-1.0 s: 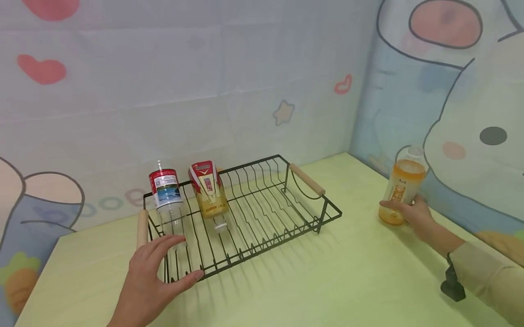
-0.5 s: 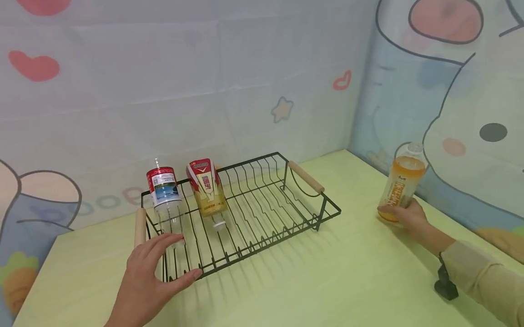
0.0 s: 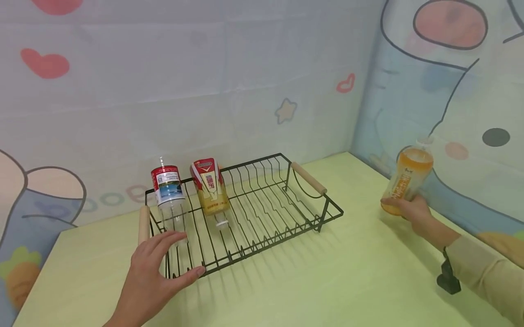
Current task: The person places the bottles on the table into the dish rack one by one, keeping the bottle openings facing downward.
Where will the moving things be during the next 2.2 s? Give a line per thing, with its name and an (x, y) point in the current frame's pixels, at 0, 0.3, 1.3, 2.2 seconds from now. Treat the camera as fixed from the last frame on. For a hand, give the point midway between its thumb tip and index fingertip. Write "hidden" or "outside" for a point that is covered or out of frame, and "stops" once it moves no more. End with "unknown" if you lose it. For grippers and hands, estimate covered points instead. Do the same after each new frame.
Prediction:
orange juice bottle with white cap: (408, 179) (406, 167) (345, 144) hidden
right hand: (378, 193) (376, 184) (326, 167) unknown

